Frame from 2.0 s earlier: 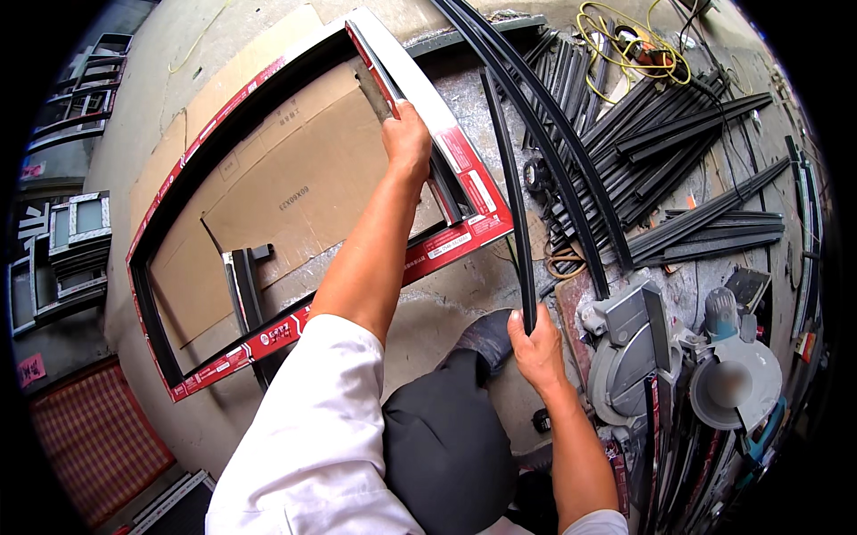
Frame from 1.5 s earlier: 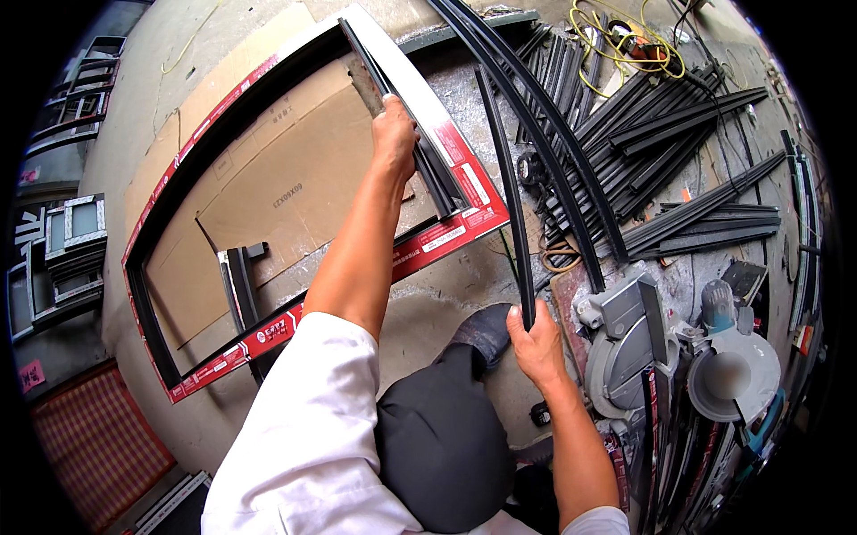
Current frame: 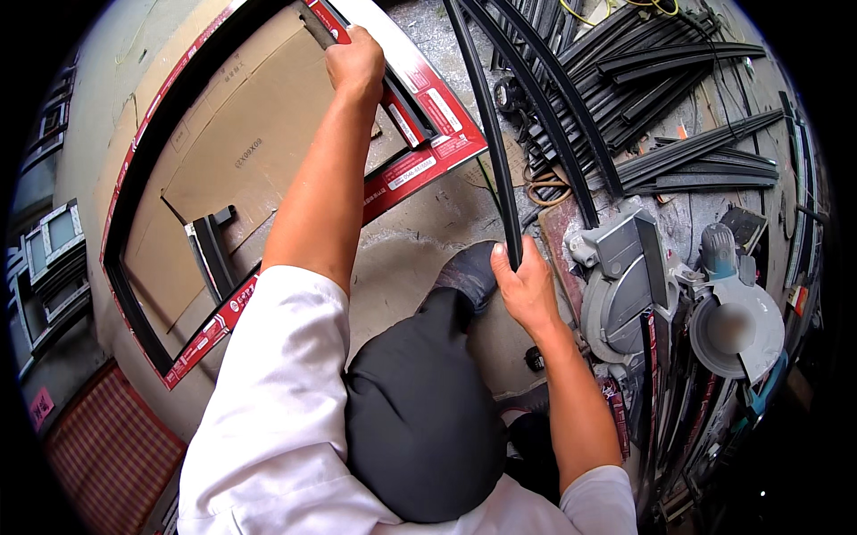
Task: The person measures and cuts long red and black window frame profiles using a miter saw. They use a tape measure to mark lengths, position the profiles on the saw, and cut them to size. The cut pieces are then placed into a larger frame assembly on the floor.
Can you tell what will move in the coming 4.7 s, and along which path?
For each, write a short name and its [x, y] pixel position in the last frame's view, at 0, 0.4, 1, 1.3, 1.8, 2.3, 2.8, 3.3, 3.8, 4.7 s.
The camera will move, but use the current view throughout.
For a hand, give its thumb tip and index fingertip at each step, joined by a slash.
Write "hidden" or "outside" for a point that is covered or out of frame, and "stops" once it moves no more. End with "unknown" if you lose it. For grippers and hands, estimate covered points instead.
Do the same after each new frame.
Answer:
short red and black profile strip: [362, 56] [363, 53] [363, 57] [390, 68] [563, 159] [585, 236] [614, 202] stops
black profile strip: [490, 120] [490, 126] [481, 163] [482, 157] [484, 185] stops
left hand: [356, 28]/[355, 49] [359, 25]/[356, 45] [364, 27]/[369, 41] [381, 27]/[399, 45] [563, 120]/[544, 137] [584, 239]/[572, 206] [623, 214]/[601, 187] stops
right hand: [498, 245]/[507, 249] [502, 250]/[510, 253] [510, 265]/[524, 262] [509, 256]/[529, 234] [593, 270]/[579, 261] [614, 325]/[598, 319] [626, 364]/[621, 363] [638, 380]/[634, 379] [647, 374]/[636, 371] [650, 368]/[646, 363]

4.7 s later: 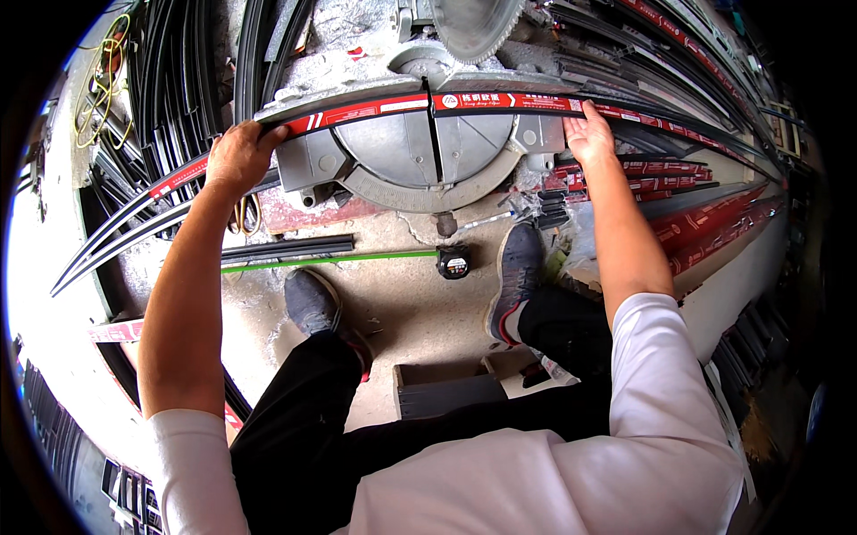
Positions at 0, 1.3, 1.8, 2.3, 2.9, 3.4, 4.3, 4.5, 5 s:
miter saw with teal handle: [475, 24] [475, 24] [516, 10] [503, 96] [498, 101] [503, 92] [502, 92] [501, 92] [499, 99]

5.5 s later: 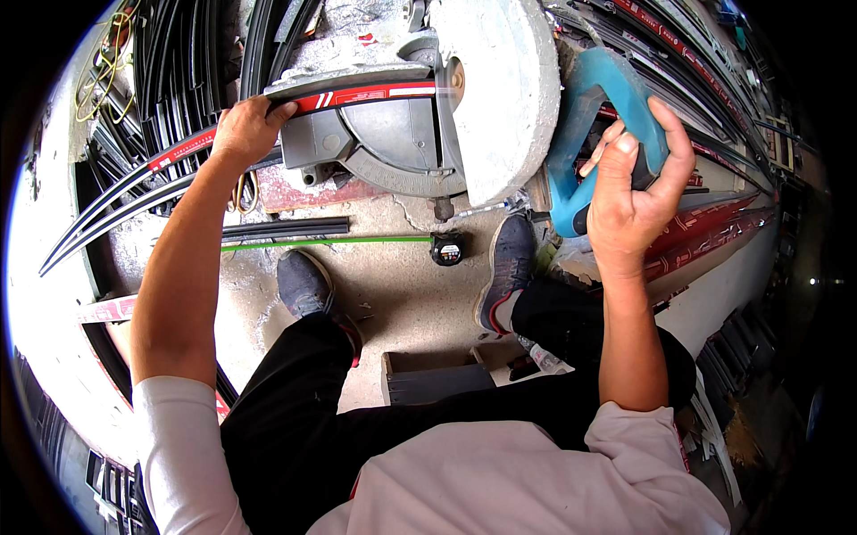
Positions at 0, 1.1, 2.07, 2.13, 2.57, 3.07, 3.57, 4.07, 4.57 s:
short red and black profile strip: [283, 107] [283, 108] [281, 109] [279, 110] [239, 154] [142, 289] [137, 351] [126, 328] [133, 315]
miter saw with teal handle: [503, 91] [497, 98] [512, 72] [518, 58] outside outside outside stops
left hand: [294, 102]/[265, 121] [295, 104]/[265, 118] [295, 103]/[268, 117] [293, 103]/[267, 116] [247, 162]/[223, 160] [135, 304]/[126, 298] [147, 340]/[112, 347] [133, 316]/[139, 309] [132, 318]/[135, 310]
right hand: [616, 135]/[646, 104] [597, 156]/[633, 127] [641, 93]/[661, 61] [653, 50]/[659, 24] unknown

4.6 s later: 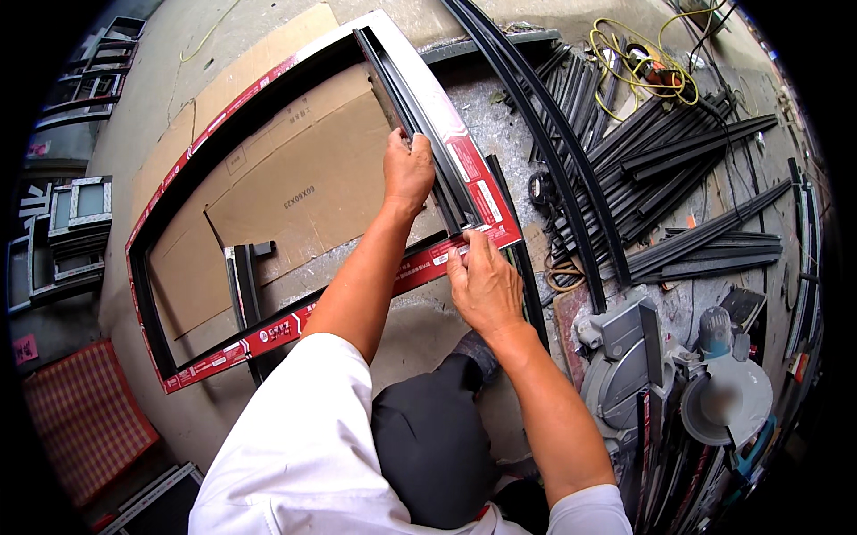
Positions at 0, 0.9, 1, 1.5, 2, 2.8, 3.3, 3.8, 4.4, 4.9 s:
short red and black profile strip: [416, 131] [414, 146] [413, 146] [435, 144] [435, 141] [427, 128] [417, 131] [419, 155] [423, 199] [420, 199]
red and black window frame: [308, 201] [308, 201] [308, 201] [308, 201] [325, 207] [316, 203] [305, 199] [307, 208] [266, 251] [278, 248]
left hand: [421, 134]/[417, 131] [415, 129]/[408, 130] [414, 132]/[405, 133] [426, 119]/[433, 127] [424, 119]/[438, 133] [431, 120]/[430, 138] [419, 122]/[427, 141] [419, 150]/[429, 170] [424, 198]/[423, 210] [412, 151]/[416, 171]
right hand: [454, 254]/[470, 236] [465, 265]/[471, 243] [465, 266]/[472, 243] [470, 261]/[483, 235] [459, 213]/[507, 199] [469, 212]/[505, 211] [460, 234]/[497, 233] [452, 273]/[487, 264] [440, 330]/[475, 325] [439, 333]/[474, 325]

